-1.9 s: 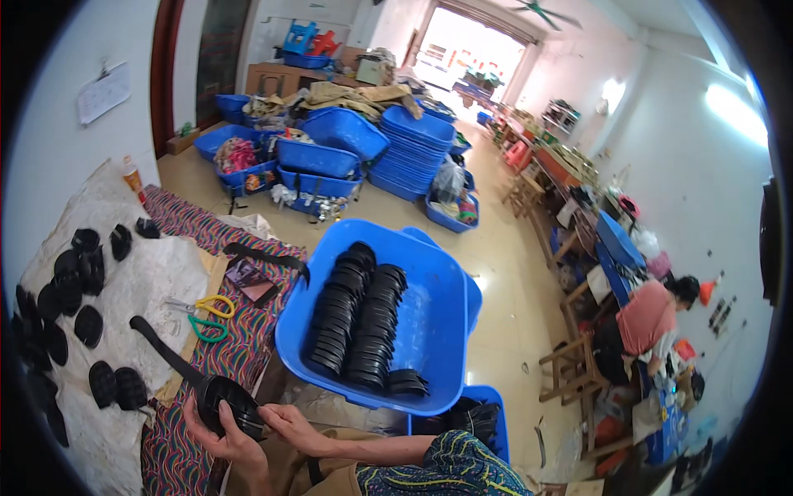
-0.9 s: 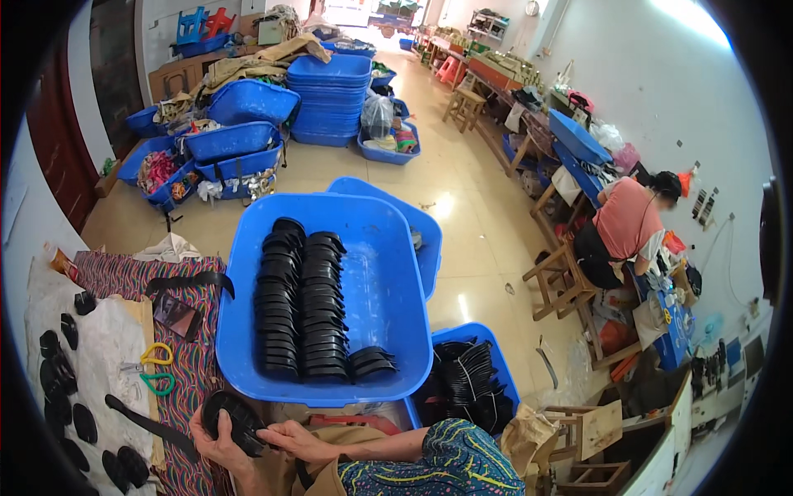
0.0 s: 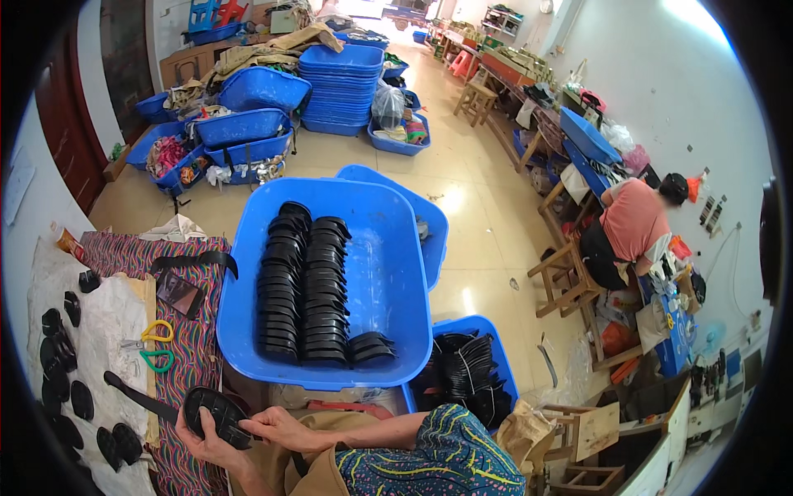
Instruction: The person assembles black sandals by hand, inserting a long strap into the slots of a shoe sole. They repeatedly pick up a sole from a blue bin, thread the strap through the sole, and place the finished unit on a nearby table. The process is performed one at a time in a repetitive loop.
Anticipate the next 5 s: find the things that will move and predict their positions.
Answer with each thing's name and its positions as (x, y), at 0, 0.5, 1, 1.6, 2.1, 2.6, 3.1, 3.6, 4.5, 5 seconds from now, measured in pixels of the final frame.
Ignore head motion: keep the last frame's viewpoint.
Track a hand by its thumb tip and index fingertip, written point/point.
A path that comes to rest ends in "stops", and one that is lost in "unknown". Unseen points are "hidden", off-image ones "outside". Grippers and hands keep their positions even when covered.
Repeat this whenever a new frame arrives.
black heel sole with edge strip: (216, 417) (237, 444) (219, 474) (184, 471) (171, 473) (180, 487) (176, 484) (171, 477) (166, 465) (162, 472)
left hand: (200, 411)/(187, 405) (230, 434)/(211, 427) (218, 464)/(197, 453) (184, 485)/(169, 475) (185, 486)/(154, 475) (182, 483)/(158, 484) (181, 485)/(167, 484) (181, 487)/(164, 484) (165, 477)/(153, 482) (174, 482)/(155, 476)
right hand: (243, 422)/(260, 440) (228, 423)/(226, 409) (207, 457)/(200, 448) (177, 449)/(169, 444) (180, 467)/(161, 465) (185, 477)/(167, 478) (180, 477)/(165, 475) (177, 473)/(160, 472) (156, 441)/(154, 444) (169, 464)/(151, 462)

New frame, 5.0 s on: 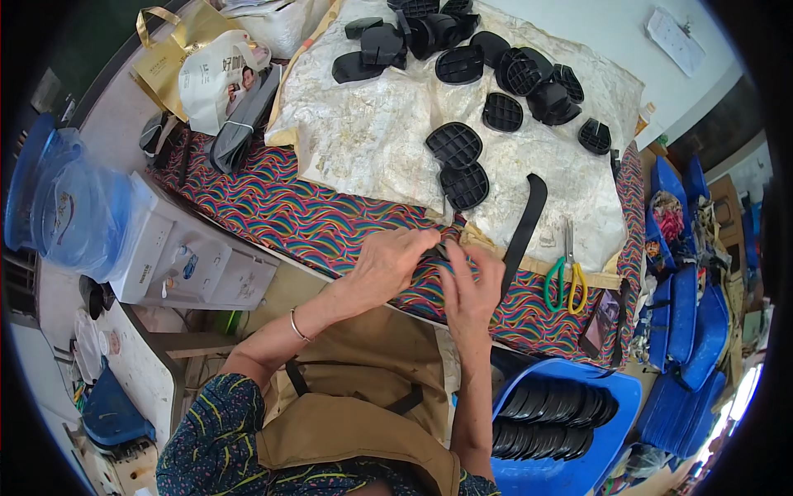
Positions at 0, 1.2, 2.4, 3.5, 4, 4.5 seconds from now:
black heel sole with edge strip: (440, 252) (420, 265) (489, 328) (448, 344) (421, 330) (356, 262)
left hand: (420, 256)/(435, 238) (411, 265)/(422, 255) (449, 306)/(450, 319) (471, 328)/(478, 317) (412, 353)/(438, 253) (308, 176)/(300, 138)
right hand: (449, 268)/(458, 245) (458, 311)/(451, 334) (522, 346)/(511, 324) (475, 342)/(470, 331) (456, 313)/(434, 297) (488, 300)/(494, 293)

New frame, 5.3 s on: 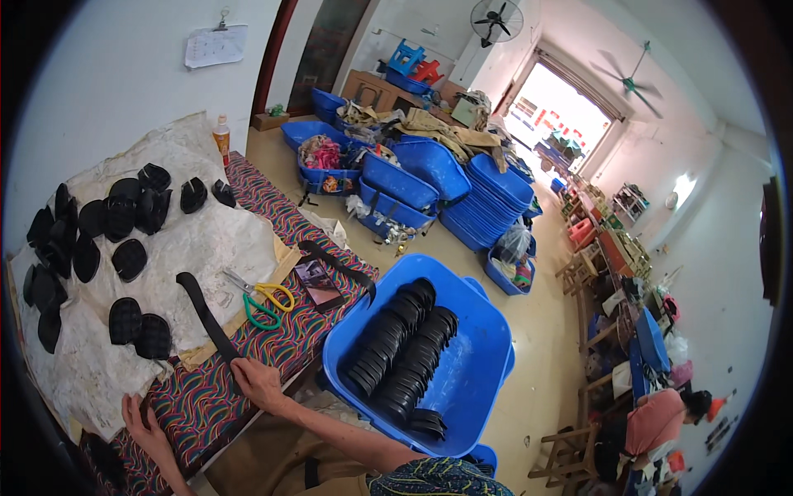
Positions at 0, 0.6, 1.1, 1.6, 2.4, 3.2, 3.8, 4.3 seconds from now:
long black strap: (213, 329) (213, 329) (213, 329) (213, 329) (217, 325) (345, 263) (235, 357) (246, 383)
left hand: (145, 410)/(135, 397) (153, 412)/(141, 398) (150, 414)/(139, 400) (160, 415)/(146, 401) (153, 417)/(142, 406) (224, 327)/(217, 314) (242, 367)/(238, 350) (253, 393)/(259, 389)
right hand: (236, 366)/(237, 363) (298, 333)/(297, 329) (576, 193)/(587, 194) (353, 345)/(349, 340) (208, 318)/(217, 305) (344, 217)/(339, 225) (254, 367)/(253, 365) (236, 355)/(229, 362)

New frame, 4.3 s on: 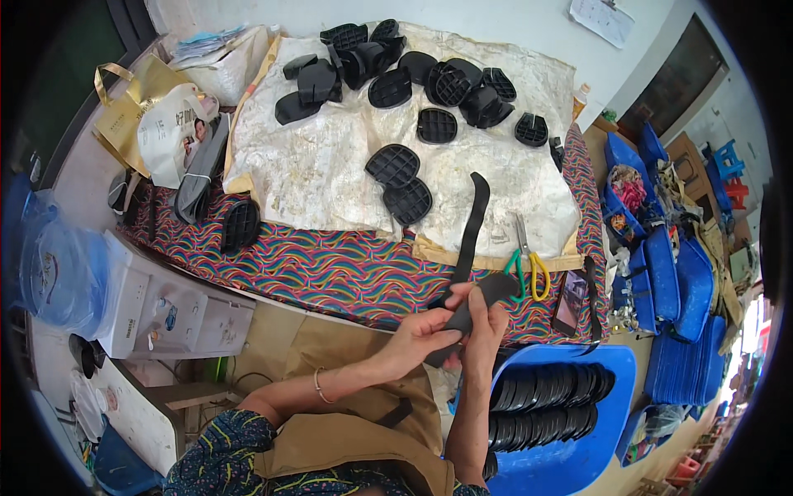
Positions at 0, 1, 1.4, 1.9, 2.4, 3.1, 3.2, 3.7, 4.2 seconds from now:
black heel sole with grid underside: (393, 165) (391, 157) (388, 156) (359, 123) (322, 121) (337, 248) (339, 254) (364, 322) (386, 331)
long black strap: (462, 319) (386, 282) (386, 285) (375, 279) (375, 280) (385, 283) (389, 288) (408, 335) (417, 355)
left hand: (458, 331)/(464, 333) (376, 182)/(381, 163) (375, 179)/(379, 163) (347, 102)/(349, 97) (305, 119)/(318, 117) (312, 222)/(320, 221) (315, 232)/(327, 233) (336, 333)/(353, 299) (363, 332)/(396, 274)
right hand: (480, 292)/(466, 288) (407, 224)/(413, 209) (404, 227)/(412, 212) (396, 232)/(403, 211) (399, 227)/(405, 213) (404, 216)/(400, 220) (405, 220)/(394, 229) (397, 303)/(392, 317) (415, 341)/(408, 337)

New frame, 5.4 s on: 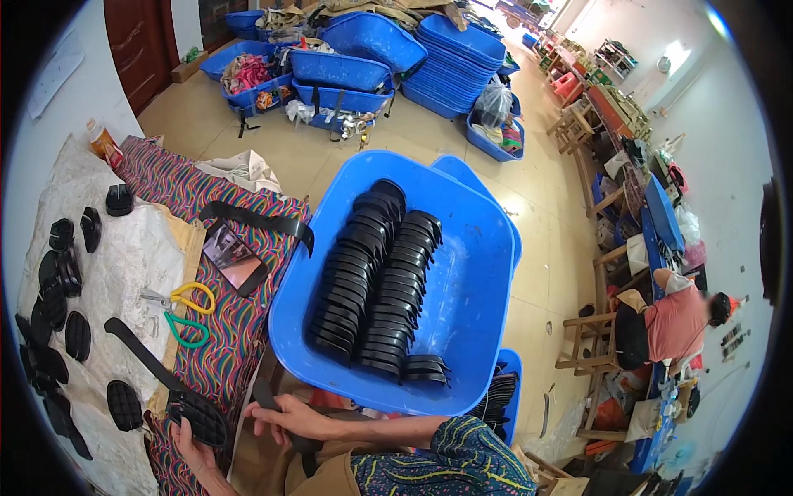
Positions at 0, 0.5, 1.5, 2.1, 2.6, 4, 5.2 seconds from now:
black heel sole with grid underside: (197, 418) (194, 418) (217, 439) (226, 447) (228, 443) (206, 438) (180, 464)
long black strap: (285, 424) (287, 416) (253, 396) (237, 406) (235, 406) (224, 405) (165, 453)
left hand: (182, 419)/(178, 407) (183, 419)/(180, 406) (205, 439)/(193, 415) (216, 439)/(205, 421) (217, 435)/(208, 417) (195, 430)/(188, 417) (177, 484)/(163, 467)
right hand: (256, 411)/(245, 413) (259, 386)/(254, 398) (244, 394)/(251, 404) (234, 408)/(229, 404) (235, 408)/(226, 400) (242, 418)/(235, 414) (198, 438)/(171, 431)

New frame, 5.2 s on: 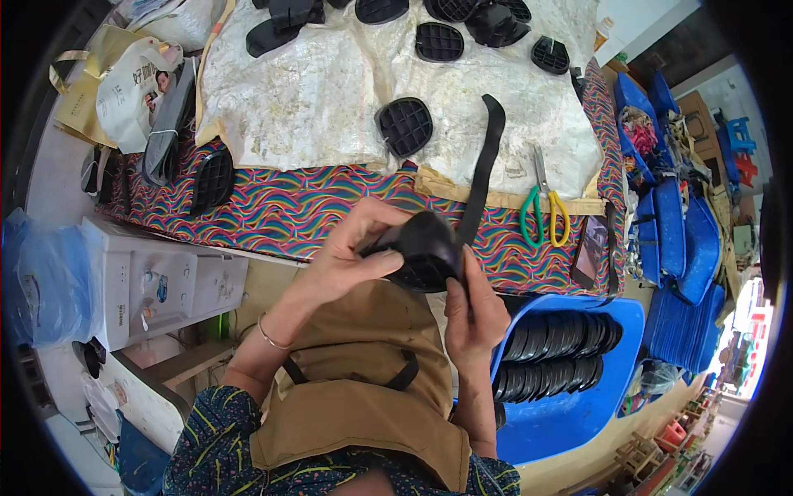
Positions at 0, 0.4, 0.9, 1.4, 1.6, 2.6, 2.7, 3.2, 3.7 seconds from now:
black heel sole with grid underside: (421, 258) (364, 250) (356, 250) (371, 244) (378, 254) (376, 248) (377, 245) (371, 247) (359, 241)
long black strap: (429, 231) (372, 237) (360, 240) (374, 238) (386, 252) (394, 272) (393, 268) (386, 266) (377, 236)
left hand: (397, 263)/(403, 227) (374, 250)/(346, 234) (347, 256)/(358, 215) (381, 259)/(387, 224) (379, 264)/(385, 237) (371, 272)/(374, 241) (372, 271)/(375, 240) (365, 263)/(372, 230) (360, 238)/(366, 188)
right hand: (466, 278)/(473, 245) (417, 260)/(407, 234) (402, 267)/(391, 241) (407, 268)/(399, 235) (407, 282)/(419, 236) (416, 282)/(422, 276) (414, 278)/(420, 272) (406, 272)/(407, 270) (402, 239)/(401, 242)

